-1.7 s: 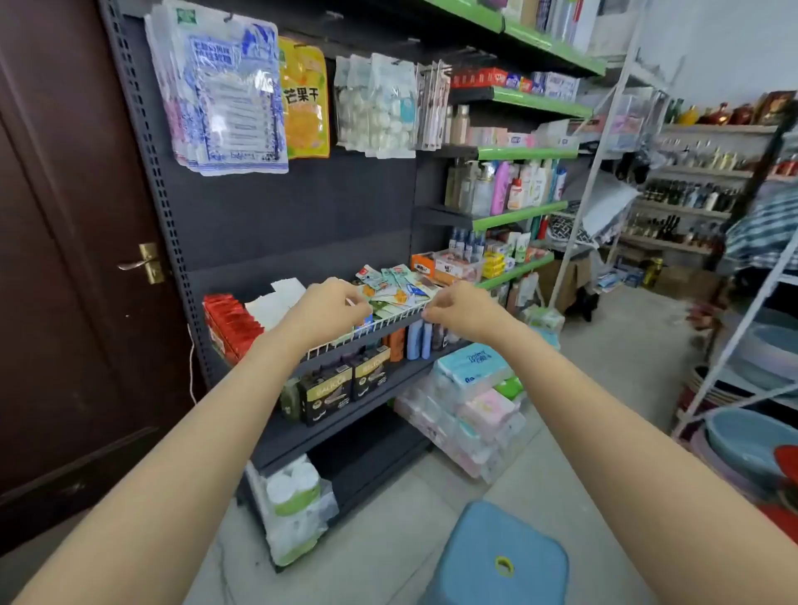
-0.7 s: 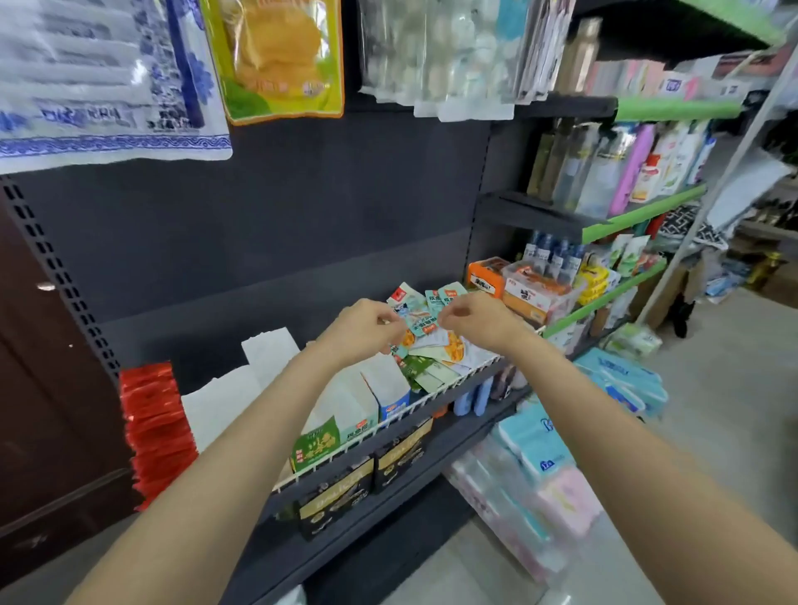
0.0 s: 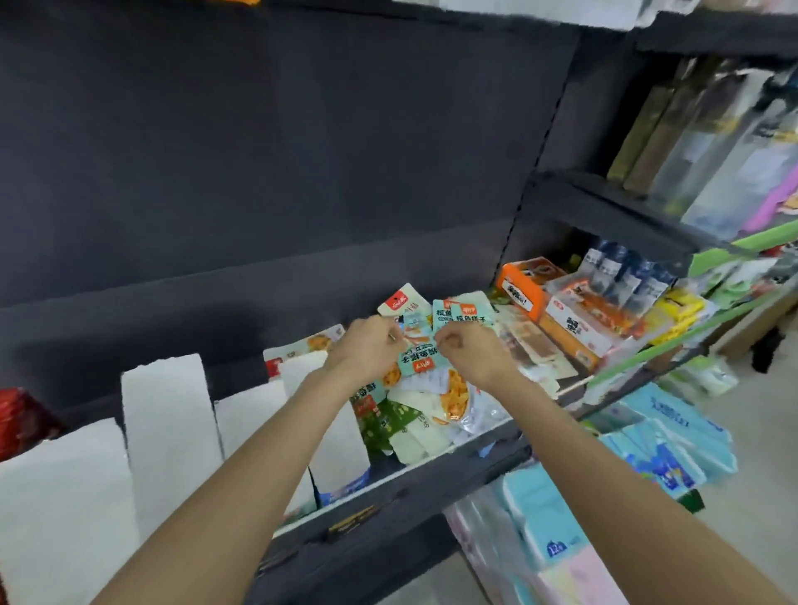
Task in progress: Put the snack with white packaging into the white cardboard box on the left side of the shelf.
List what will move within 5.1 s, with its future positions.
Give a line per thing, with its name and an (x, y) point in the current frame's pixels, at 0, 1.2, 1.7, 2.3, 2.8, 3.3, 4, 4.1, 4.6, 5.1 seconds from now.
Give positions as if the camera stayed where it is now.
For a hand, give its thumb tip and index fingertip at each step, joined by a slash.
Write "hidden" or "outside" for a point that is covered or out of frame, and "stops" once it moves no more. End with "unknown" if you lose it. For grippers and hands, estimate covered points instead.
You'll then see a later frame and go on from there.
teal snack packet: (415, 349) (421, 454) (325, 538) (275, 491) (280, 514) stops
white enoki snack packet: hidden hidden hidden (409, 449) (409, 449) (424, 419) (441, 387) (453, 406) (324, 469) (37, 552)
left hand: (400, 337)/(403, 338) (397, 450)/(355, 410) (278, 580)/(269, 574) (237, 510)/(220, 478) (222, 539)/(218, 501) (420, 480)/(421, 453) (417, 387)/(424, 392) (434, 394)/(446, 384) (296, 507)/(270, 481) (16, 590)/outside
right hand: (443, 342)/(433, 342) (436, 438)/(450, 425) (337, 523)/(336, 507) (280, 482)/(275, 461) (277, 516)/(282, 505) (408, 432)/(395, 421) (457, 368)/(445, 366) (474, 361)/(449, 381) (337, 466)/(322, 432) (104, 543)/(73, 523)

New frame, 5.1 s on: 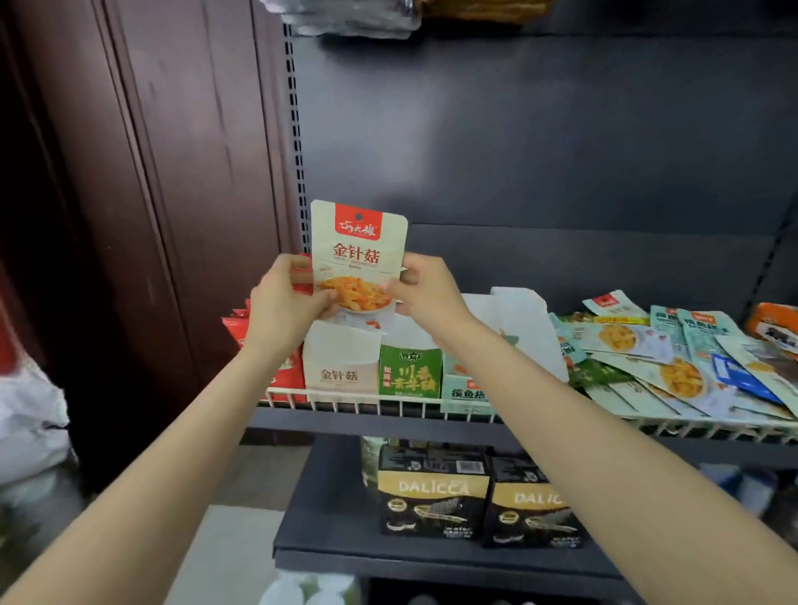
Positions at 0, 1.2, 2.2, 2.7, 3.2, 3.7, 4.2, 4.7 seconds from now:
white enoki snack packet: (357, 264) (346, 345) (348, 352) (342, 349) stops
green snack packet: (601, 372) (601, 372) (601, 372) (601, 372) (624, 379) (628, 327) (526, 261) (418, 311)
left hand: (333, 293)/(315, 267) (346, 313)/(348, 307) (345, 332)/(360, 313) (534, 300)/(543, 297) (591, 374)/(593, 368) (619, 296)/(616, 311) (497, 248)/(484, 251) (380, 329)/(377, 326)
right hand: (383, 282)/(373, 264) (369, 346)/(367, 346) (389, 346)/(370, 323) (566, 291)/(546, 284) (632, 370)/(609, 347) (607, 367)/(629, 288) (549, 255)/(524, 237) (428, 294)/(438, 300)

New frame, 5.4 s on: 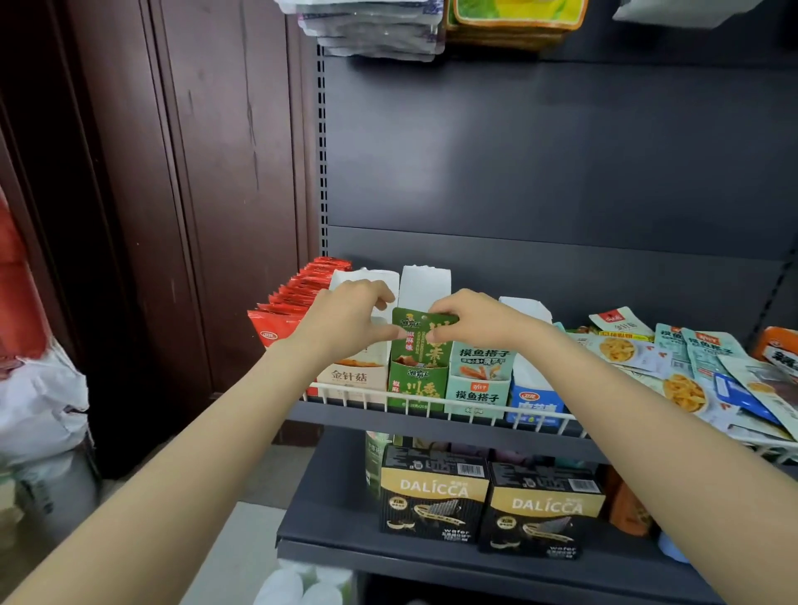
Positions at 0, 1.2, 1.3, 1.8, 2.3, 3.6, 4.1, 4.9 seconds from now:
white enoki snack packet: (620, 351) (642, 358) (658, 366) (679, 326) (449, 219) (360, 286) (350, 320) hidden
left hand: (411, 328)/(394, 298) (678, 387)/(658, 383) (670, 383)/(672, 393) (687, 358)/(675, 322) (417, 243)/(413, 246) (343, 277)/(335, 263) (340, 293)/(347, 298) (518, 285)/(523, 289)
right hand: (424, 335)/(432, 337) (697, 351)/(673, 350) (705, 356)/(685, 356) (698, 345)/(709, 324) (479, 245)/(476, 239) (381, 294)/(388, 297) (381, 304)/(376, 315) (541, 281)/(523, 287)

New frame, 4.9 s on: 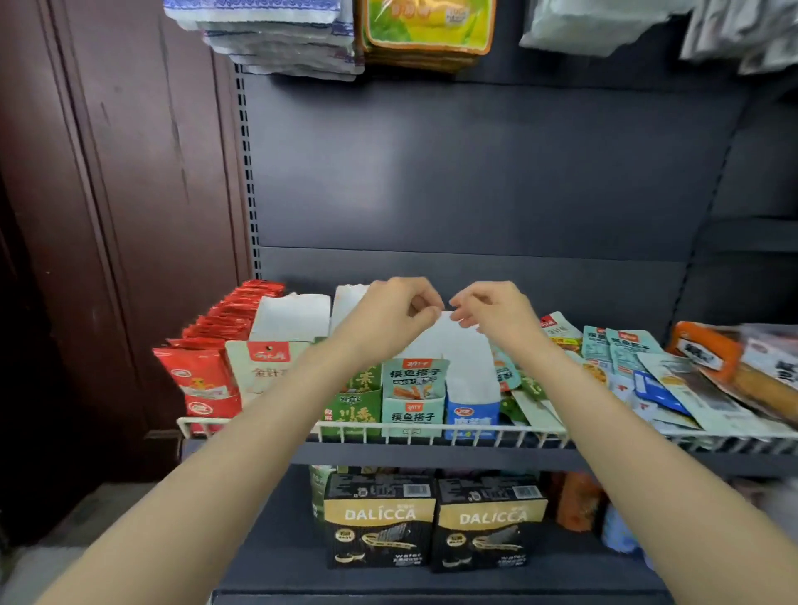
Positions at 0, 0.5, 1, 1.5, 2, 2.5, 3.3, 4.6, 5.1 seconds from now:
white enoki snack packet: (591, 372) (585, 374) (589, 364) (503, 280) (269, 290) (244, 312) (260, 329) hidden hidden
white enoki snack packet: hidden hidden hidden hidden (577, 389) (577, 389) (577, 389) (580, 375) (591, 353)
left hand: (437, 304)/(444, 306) (571, 373)/(561, 377) (568, 369)/(559, 368) (466, 292)/(464, 280) (259, 292)/(258, 281) (235, 285)/(234, 282) (252, 314)/(255, 321) (565, 387)/(565, 397) (562, 352)/(541, 333)
right hand: (464, 296)/(448, 303) (581, 383)/(589, 367) (586, 360)/(593, 345) (505, 308)/(497, 287) (315, 288)/(310, 290) (297, 322)/(312, 331) (307, 322)/(314, 334) (581, 396)/(589, 391) (582, 379)/(584, 350)

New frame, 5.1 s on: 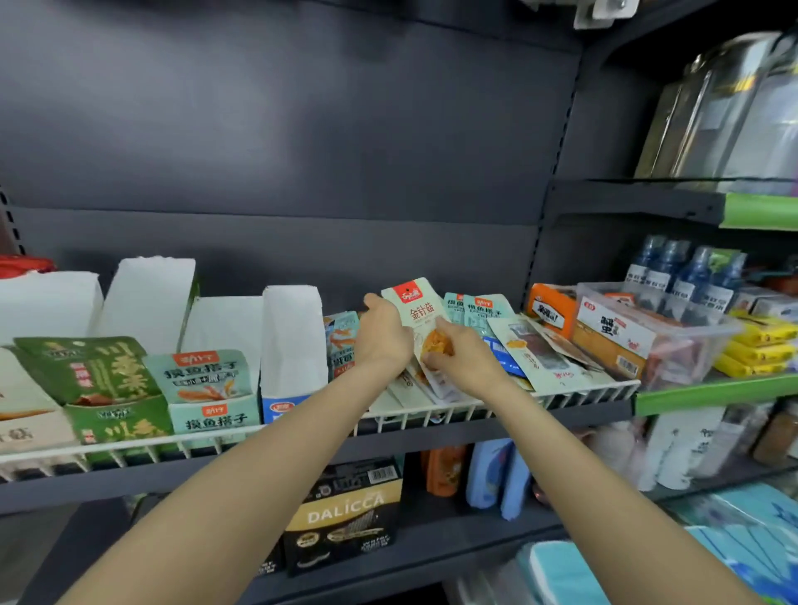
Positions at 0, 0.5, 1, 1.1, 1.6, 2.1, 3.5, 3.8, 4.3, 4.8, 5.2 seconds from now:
white enoki snack packet: (424, 327) (234, 242) outside outside outside hidden hidden hidden hidden hidden hidden
white enoki snack packet: hidden hidden (384, 369) (384, 369) (384, 369) (384, 369) (438, 334) (408, 291) (77, 247) outside outside
left hand: (404, 326)/(383, 307) (201, 242)/(206, 242) outside outside outside outside (412, 344)/(418, 342) (372, 291)/(379, 295) (43, 246)/(48, 246) outside outside
right hand: (424, 354)/(430, 322) (310, 267)/(313, 278) (29, 267)/(39, 279) (1, 265)/(25, 289) (2, 321)/(21, 341) outside (430, 348)/(461, 307) (424, 297)/(434, 292) (170, 256)/(169, 253) outside/(11, 289) outside/(2, 329)

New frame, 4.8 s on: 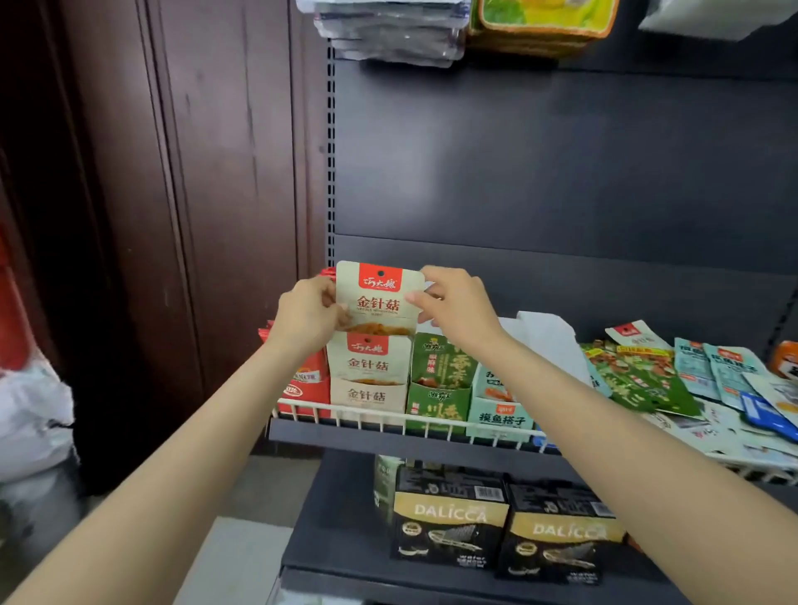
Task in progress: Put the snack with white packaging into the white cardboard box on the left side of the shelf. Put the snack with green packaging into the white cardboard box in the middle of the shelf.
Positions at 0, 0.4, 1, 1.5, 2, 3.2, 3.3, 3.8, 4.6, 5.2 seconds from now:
white enoki snack packet: (378, 303) (373, 321) hidden hidden hidden hidden hidden hidden hidden hidden
green snack packet: (648, 380) (648, 380) (648, 380) (648, 380) (662, 377) (499, 299) (482, 307) (452, 309) (451, 319) (454, 341)
left hand: (344, 303)/(344, 304) (354, 304)/(355, 312) (388, 309)/(391, 314) (630, 342)/(630, 334) (635, 402)/(636, 405) (457, 331)/(444, 326) (457, 335)/(444, 331) (427, 337)/(435, 337) (434, 334)/(423, 329) (458, 342)/(450, 326)
right hand: (408, 291)/(408, 296) (399, 312)/(396, 322) (424, 306)/(411, 317) (647, 360)/(631, 352) (640, 388)/(668, 406) (513, 282)/(519, 300) (485, 292)/(506, 310) (450, 305)/(459, 310) (450, 320)/(455, 332) (483, 301)/(471, 330)

